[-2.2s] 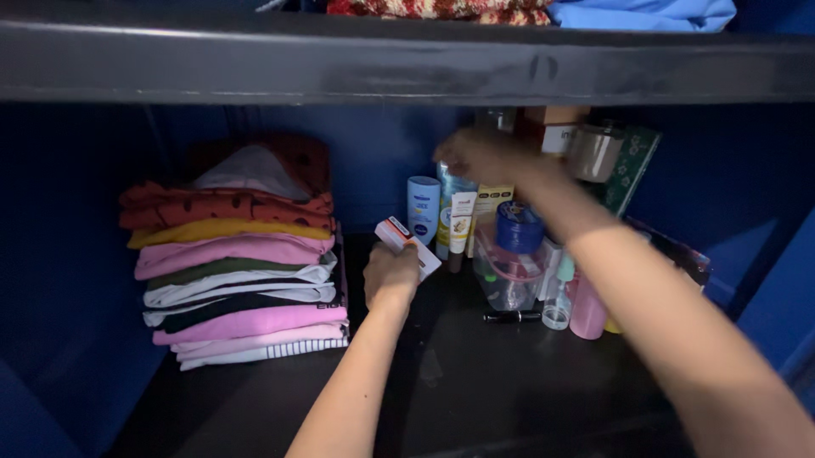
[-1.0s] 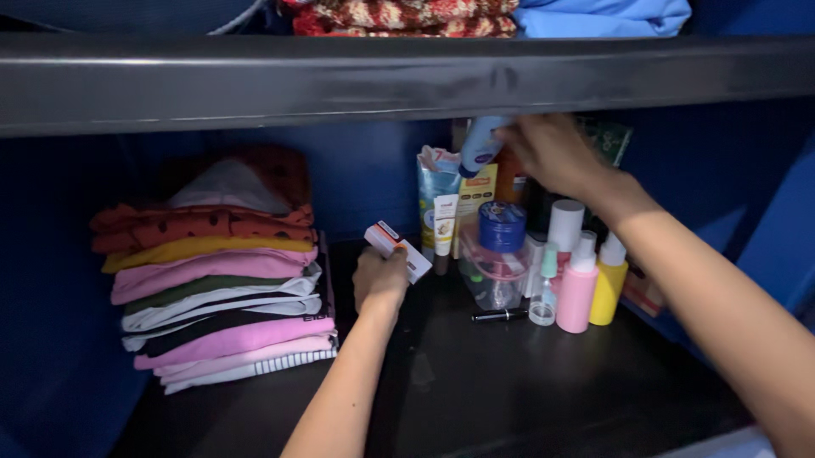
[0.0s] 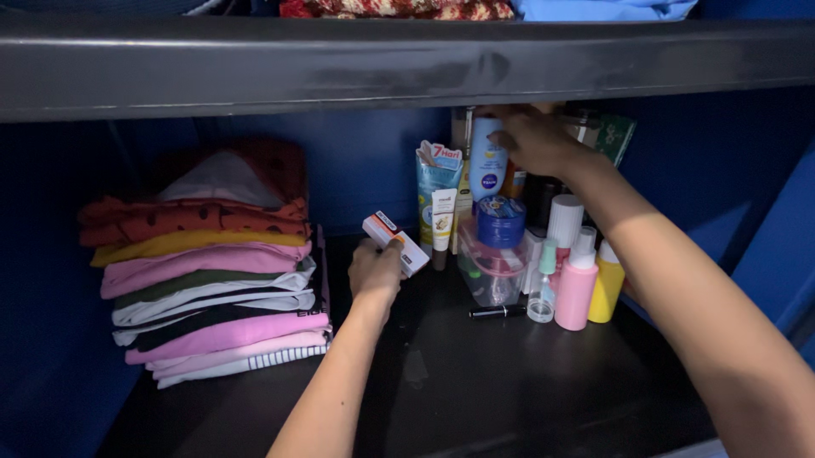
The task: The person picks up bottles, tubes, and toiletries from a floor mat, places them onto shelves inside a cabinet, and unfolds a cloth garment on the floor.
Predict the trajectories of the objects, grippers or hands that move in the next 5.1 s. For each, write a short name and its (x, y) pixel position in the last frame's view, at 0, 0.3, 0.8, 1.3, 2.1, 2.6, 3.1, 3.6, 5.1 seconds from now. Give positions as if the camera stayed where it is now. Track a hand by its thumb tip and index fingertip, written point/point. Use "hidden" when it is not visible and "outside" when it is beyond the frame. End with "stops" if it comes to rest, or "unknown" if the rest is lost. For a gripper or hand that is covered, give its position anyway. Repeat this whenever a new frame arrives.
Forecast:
light blue Nivea bottle: (488, 159) (484, 159) (492, 158) (490, 159) (514, 153) (519, 157) (515, 154) (509, 152) (509, 164)
small white cream tube: (443, 224) (443, 224) (443, 224) (443, 224) (443, 224) (443, 224) (443, 224) (443, 224) (472, 157)

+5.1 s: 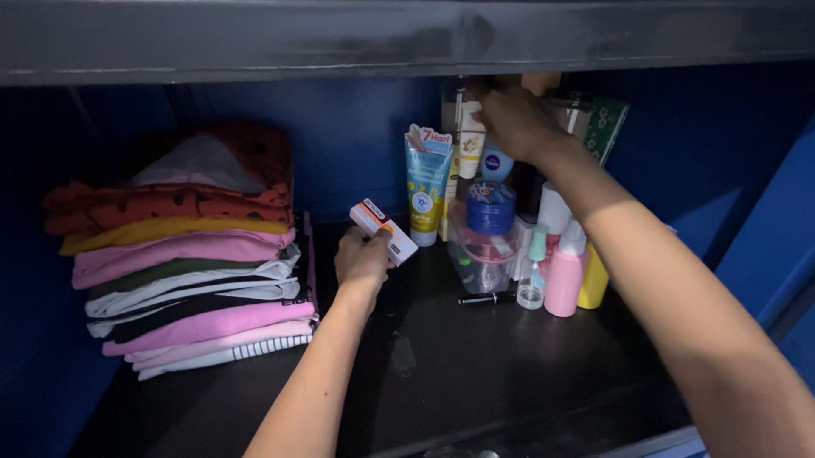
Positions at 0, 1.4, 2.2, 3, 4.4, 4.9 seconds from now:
small white and orange medicine box: (383, 230) (385, 232) (389, 216) (490, 118) (662, 121) (661, 123)
small white cream tube: (471, 141) (477, 143) (484, 120) stops
left hand: (386, 232)/(380, 230) (387, 233)/(382, 235) (404, 224)/(396, 217) (455, 128)/(442, 129) (588, 98)/(596, 77) (576, 97)/(612, 29)
right hand: (479, 118)/(475, 98) (485, 119)/(475, 98) (431, 177)/(420, 153) (521, 112)/(505, 101) (721, 113)/(713, 113) (722, 107)/(719, 109)

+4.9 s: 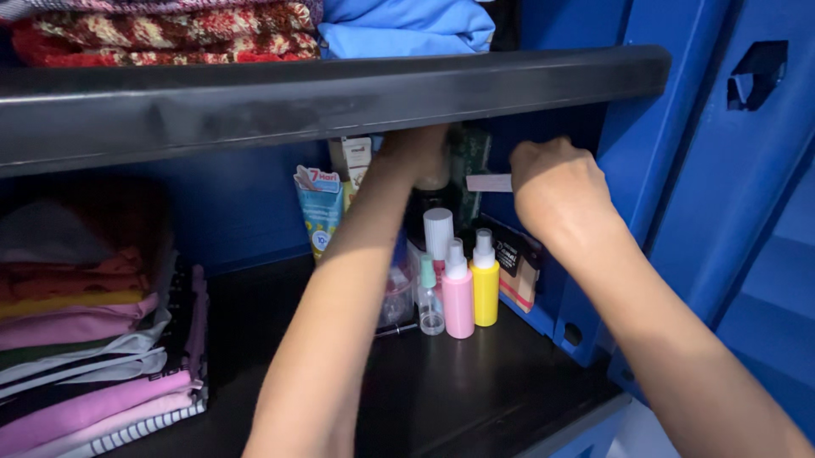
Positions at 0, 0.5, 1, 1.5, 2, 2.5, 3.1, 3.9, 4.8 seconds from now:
small white and orange medicine box: (492, 183) (490, 185) (489, 183) (492, 183) (481, 194) (428, 199) (376, 206) (347, 237) (348, 252)
left hand: (432, 160)/(450, 104) (410, 122)/(405, 99) (416, 112)/(404, 99) (412, 107)/(395, 93) (377, 167)/(363, 156) (330, 250)/(320, 248) (388, 283)/(359, 250) (327, 236)/(325, 238) (352, 261)/(337, 257)
right hand: (532, 170)/(533, 170) (531, 170)/(517, 162) (532, 173)/(523, 171) (522, 172)/(521, 164) (517, 212)/(509, 174) (450, 220)/(453, 192) (402, 218)/(401, 199) (380, 221)/(361, 220) (375, 233)/(378, 232)

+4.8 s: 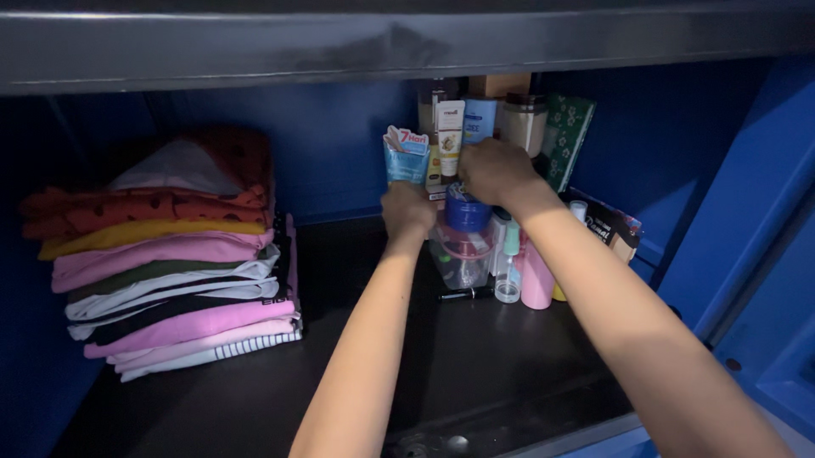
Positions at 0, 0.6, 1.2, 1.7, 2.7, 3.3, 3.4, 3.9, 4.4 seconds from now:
left hand: (441, 203)/(425, 199) (393, 219)/(371, 209) (298, 300)/(284, 251) unknown
right hand: (470, 176)/(471, 176) (476, 164)/(466, 156) (393, 238)/(403, 232) unknown

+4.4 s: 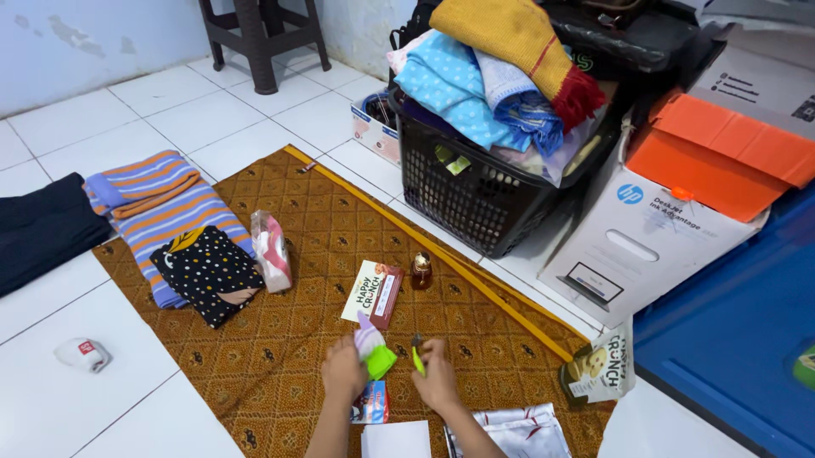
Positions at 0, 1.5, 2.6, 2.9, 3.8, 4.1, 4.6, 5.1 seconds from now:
green and black razor: (418, 356) (407, 321) (404, 333) (397, 331) (486, 307) (510, 321) (524, 342) (529, 347)
bunch of green and purple-striped socks: (373, 351) (326, 368) (338, 371) stops
Happy Crunch card: (373, 293) (383, 294) (474, 333) stops
coiled black USB cable: hidden hidden (402, 312) (390, 321) (462, 320) (483, 343) (488, 364) (497, 367)
left hand: (358, 362)/(352, 335) (328, 372)/(329, 369) (341, 377)/(343, 371) stops
right hand: (419, 371)/(427, 348) (403, 321)/(404, 301) (412, 344)/(404, 319) (404, 341)/(398, 327) (475, 309)/(446, 295) (506, 323)/(466, 308) (499, 355)/(479, 345) (513, 354)/(468, 328)

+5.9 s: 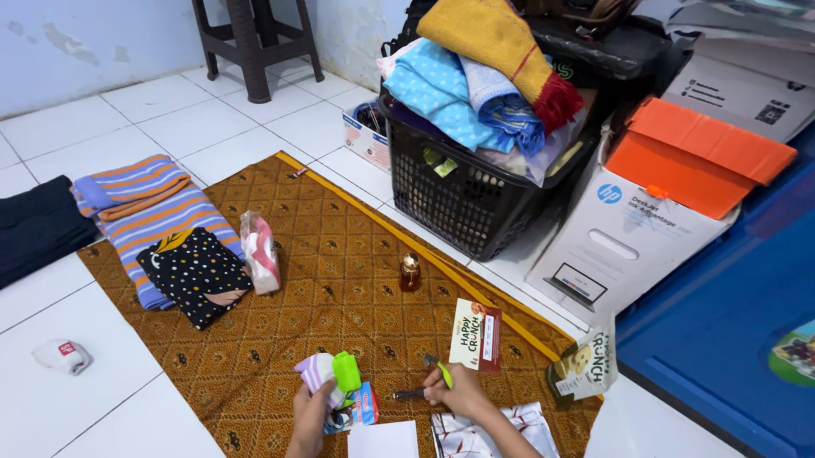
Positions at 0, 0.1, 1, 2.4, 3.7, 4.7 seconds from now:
green and black razor: (442, 371) (438, 372) (393, 269) outside hidden hidden
bunch of green and purple-striped socks: (330, 374) (328, 374) (330, 384) (583, 285) hidden hidden
left hand: (331, 382)/(332, 378) (331, 380)/(331, 376) (328, 386)/(326, 378) (602, 260)/(589, 272) unknown
right hand: (427, 393)/(427, 387) (424, 393)/(423, 387) (397, 275)/(397, 260) outside unknown

